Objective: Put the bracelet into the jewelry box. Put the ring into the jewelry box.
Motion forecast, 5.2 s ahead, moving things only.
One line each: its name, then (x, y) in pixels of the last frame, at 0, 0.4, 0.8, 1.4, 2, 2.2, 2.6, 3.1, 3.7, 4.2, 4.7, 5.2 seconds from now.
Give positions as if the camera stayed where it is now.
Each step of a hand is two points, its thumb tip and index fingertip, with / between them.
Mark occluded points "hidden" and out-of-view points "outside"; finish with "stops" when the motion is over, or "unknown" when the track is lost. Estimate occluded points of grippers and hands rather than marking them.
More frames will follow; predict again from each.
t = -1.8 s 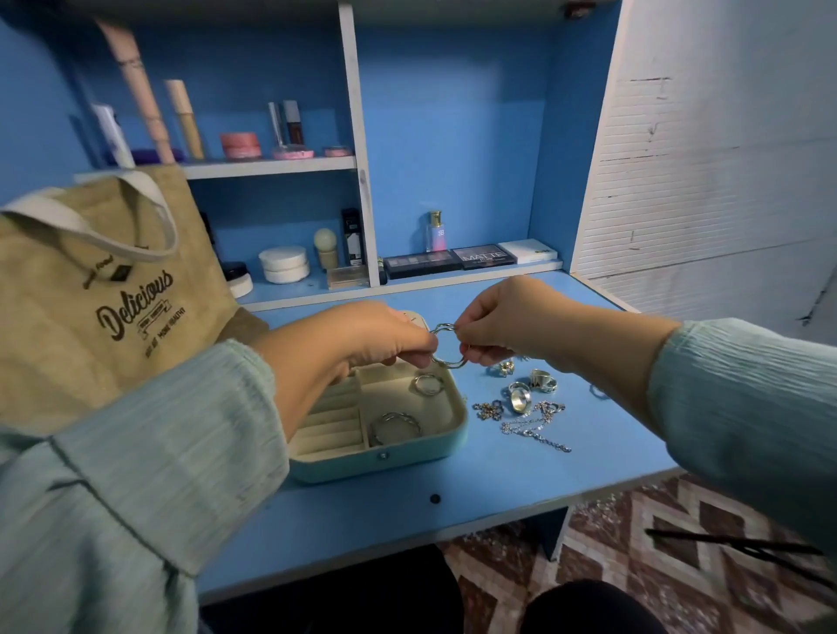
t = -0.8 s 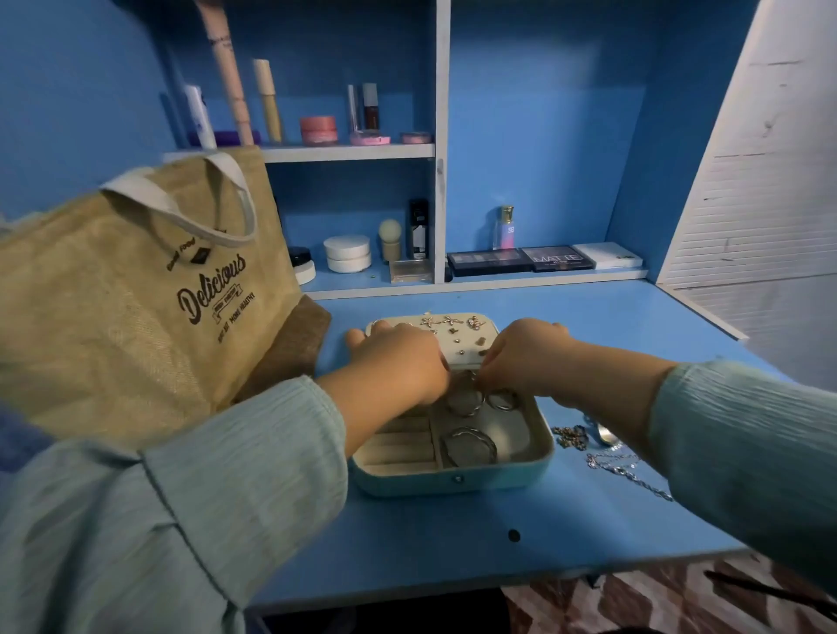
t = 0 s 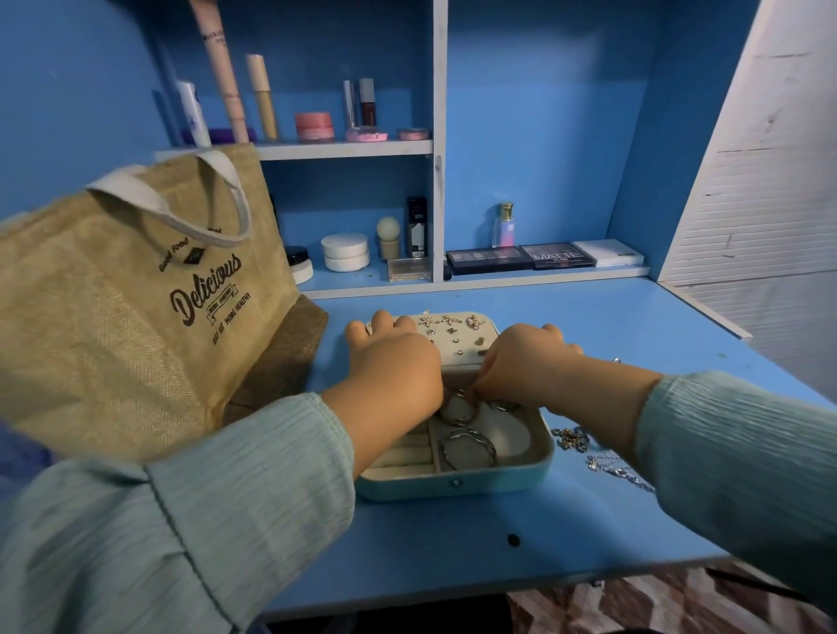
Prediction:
cream earring holder flap: (451, 337) (451, 337) (435, 341) (432, 344) (432, 325) (432, 317) (443, 348) (454, 388) stops
thin silver chain bracelet: (617, 471) (617, 471) (617, 471) (617, 471) (617, 471) (617, 471) (617, 471) (617, 471) (617, 471) (638, 463) (628, 462) (633, 414)
left hand: (435, 375)/(424, 359) (450, 352)/(436, 355) (379, 339)/(363, 329) (370, 325)/(376, 324) (365, 284)/(372, 285) (363, 265)/(371, 272) (362, 316)/(377, 327) (396, 386)/(386, 406) (610, 423)/(601, 423) (615, 450)/(613, 443) (600, 435)/(594, 441) (598, 348)/(585, 365)
right hand: (466, 382)/(482, 373) (486, 365)/(485, 373) (502, 332)/(490, 325) (494, 316)/(482, 313) (488, 283)/(477, 279) (493, 270)/(491, 281) (526, 306)/(517, 329) (532, 388)/(532, 395) (646, 447)/(653, 449) (668, 446)/(632, 429) (656, 448)/(645, 454) (659, 384)/(661, 400)

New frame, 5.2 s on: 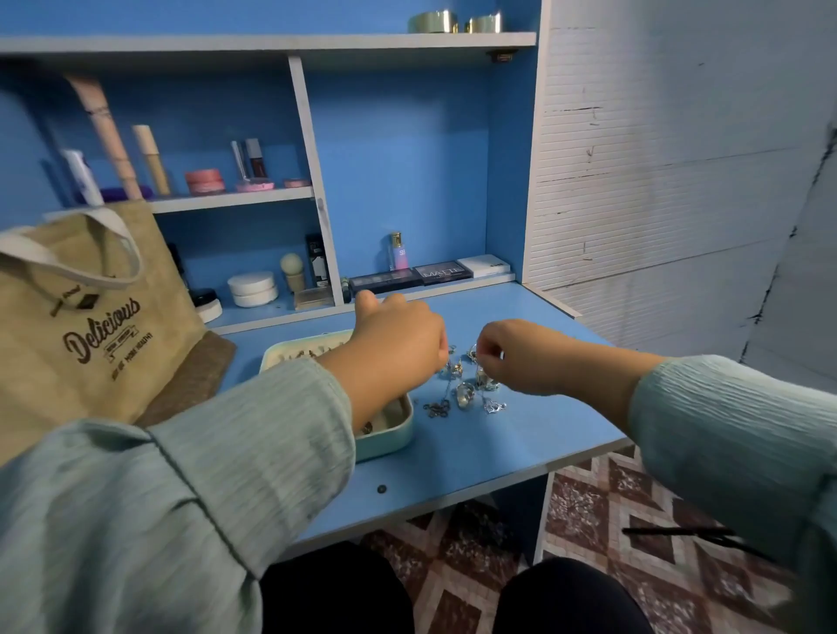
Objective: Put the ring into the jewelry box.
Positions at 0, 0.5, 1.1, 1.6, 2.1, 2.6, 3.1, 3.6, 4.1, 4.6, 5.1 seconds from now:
thin silver chain bracelet: (471, 379) (423, 342) (373, 307) (340, 308) (328, 308) (327, 322) (342, 319) (353, 339) (353, 346) (360, 345) (363, 342)
left hand: (437, 332)/(435, 348) (388, 298)/(392, 315) (345, 290)/(343, 292) (327, 284)/(342, 279) (318, 294)/(329, 287) (329, 303)/(334, 302) (337, 309)/(343, 314) (349, 329)/(357, 324) (351, 324)/(363, 325) (354, 332)/(361, 337) (359, 334)/(360, 342)
right hand: (484, 353)/(487, 364) (443, 312)/(438, 329) (393, 284)/(385, 289) (354, 293)/(338, 286) (337, 288)/(324, 281) (337, 296)/(326, 290) (366, 301)/(352, 298) (376, 324)/(355, 322) (377, 326)/(358, 327) (379, 331)/(368, 332) (389, 331)/(366, 331)

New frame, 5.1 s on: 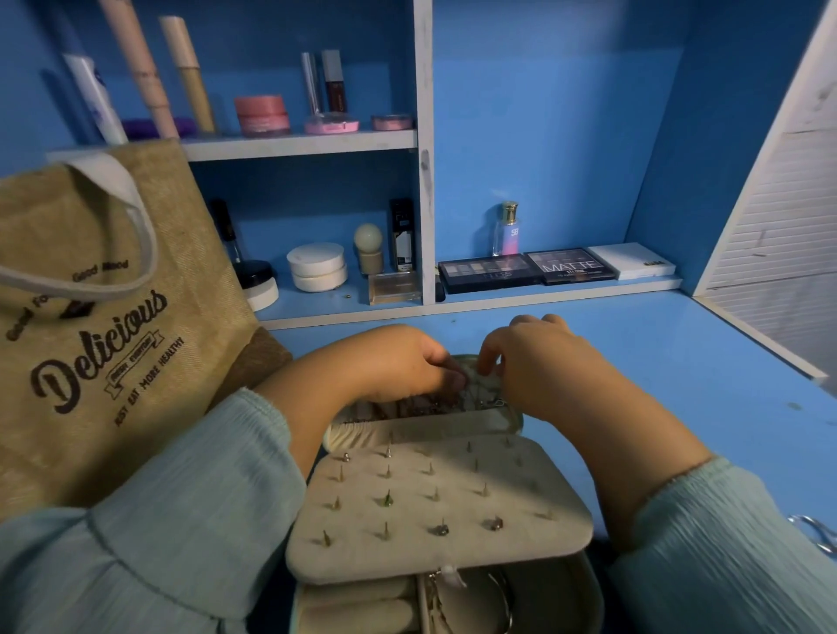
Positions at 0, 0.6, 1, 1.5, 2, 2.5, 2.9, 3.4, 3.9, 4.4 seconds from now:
dark beaded chain bracelet: (615, 557) (615, 557) (615, 557) (615, 557) (615, 557) (615, 557) (615, 557) (615, 557) (616, 565) (578, 428)
left hand: (471, 376)/(468, 382) (467, 411)/(470, 386) (468, 409)/(468, 405) (470, 416)/(464, 412) (467, 406)/(458, 406) (470, 413)/(466, 409) (458, 409)/(474, 409) (588, 510)/(576, 482) (590, 564)/(573, 490) (537, 479)/(542, 452)
right hand: (514, 372)/(474, 362) (518, 385)/(471, 396) (504, 379)/(473, 391) (512, 385)/(472, 396) (499, 389)/(483, 399) (515, 391)/(488, 397) (531, 379)/(498, 400) (609, 557)/(581, 517) (603, 559)/(603, 536) (573, 398)/(573, 423)

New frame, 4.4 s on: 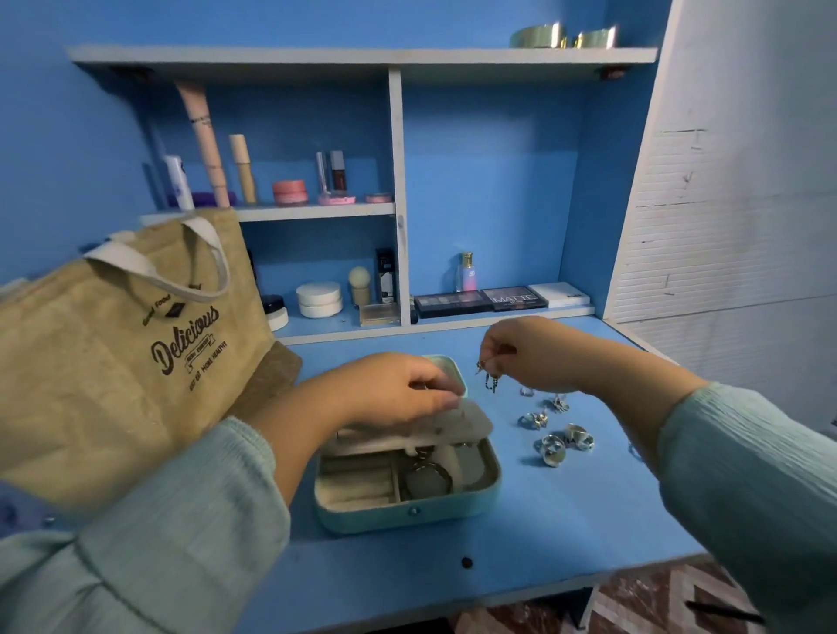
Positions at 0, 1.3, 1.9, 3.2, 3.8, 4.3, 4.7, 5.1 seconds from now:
dark beaded chain bracelet: (488, 375) (407, 344) (405, 354) (408, 379) (416, 379) stops
left hand: (460, 398)/(468, 392) (400, 350)/(411, 344) (398, 328)/(404, 336) (405, 358)/(409, 362) (404, 363)/(412, 369) (411, 363)/(412, 370) (389, 367)/(414, 375) (394, 370)/(416, 385)
right hand: (487, 360)/(484, 371) (417, 329)/(417, 336) (410, 331)/(404, 326) (422, 357)/(406, 362) (422, 357)/(425, 364) (423, 359)/(422, 369) (441, 369)/(415, 392) (441, 371)/(423, 395)

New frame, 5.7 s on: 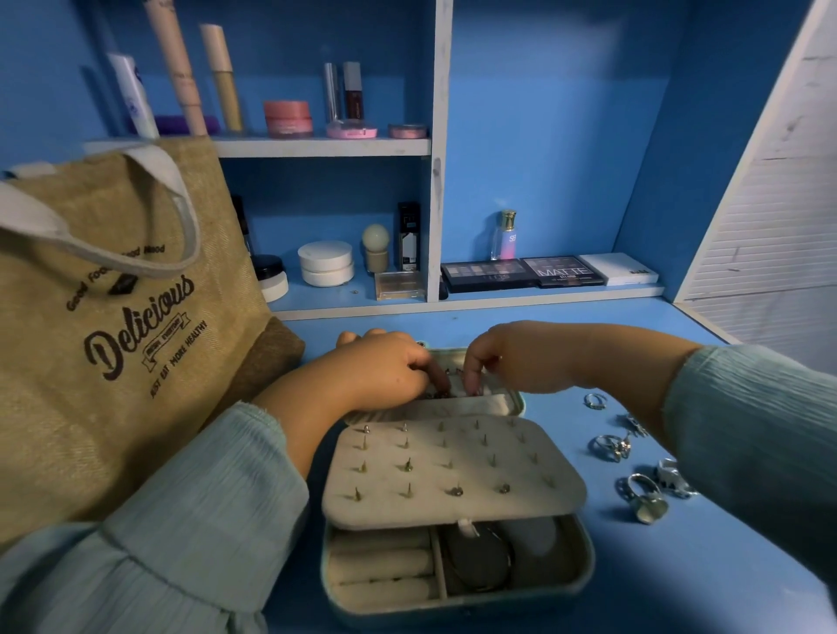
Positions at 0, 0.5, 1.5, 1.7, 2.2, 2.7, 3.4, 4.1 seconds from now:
cream earring holder flap: (451, 471) (451, 471) (436, 371) (433, 365) (429, 381) (429, 388) (435, 393) (435, 393)
left hand: (424, 367)/(456, 388) (343, 411)/(408, 423) (339, 369)/(346, 376) (342, 362)/(351, 365) (349, 374)/(354, 371) (351, 377)/(355, 359) (379, 383)/(372, 367) (653, 498)/(648, 474)
right hand: (494, 365)/(467, 396) (573, 428)/(527, 435) (543, 332)/(525, 336) (527, 345)/(499, 340) (513, 372)/(495, 372) (506, 371)/(500, 389) (542, 376)/(527, 376) (709, 483)/(673, 455)

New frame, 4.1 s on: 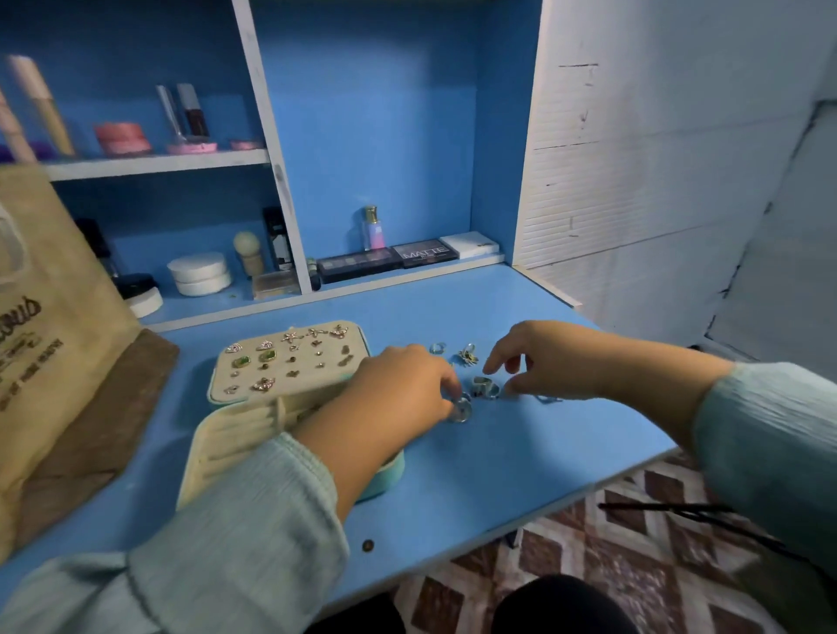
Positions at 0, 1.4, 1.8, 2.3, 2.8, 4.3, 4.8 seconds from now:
wide silver ring: (459, 409) (426, 382) (441, 397) (441, 402) (434, 405) (210, 400) (212, 402)
ornate silver ring: (481, 386) (484, 354) (520, 359) (548, 368) (527, 378) (261, 383) (253, 403)
left hand: (462, 404)/(464, 390) (418, 371)/(433, 382) (428, 376)/(440, 390) (441, 382)/(443, 386) (435, 379)/(443, 383) (242, 415)/(237, 370) (239, 416)/(232, 369)
right hand: (499, 384)/(480, 372) (484, 354)/(494, 365) (524, 359)/(528, 358) (546, 368)/(532, 356) (528, 377)/(513, 364) (268, 385)/(244, 371) (253, 411)/(231, 386)

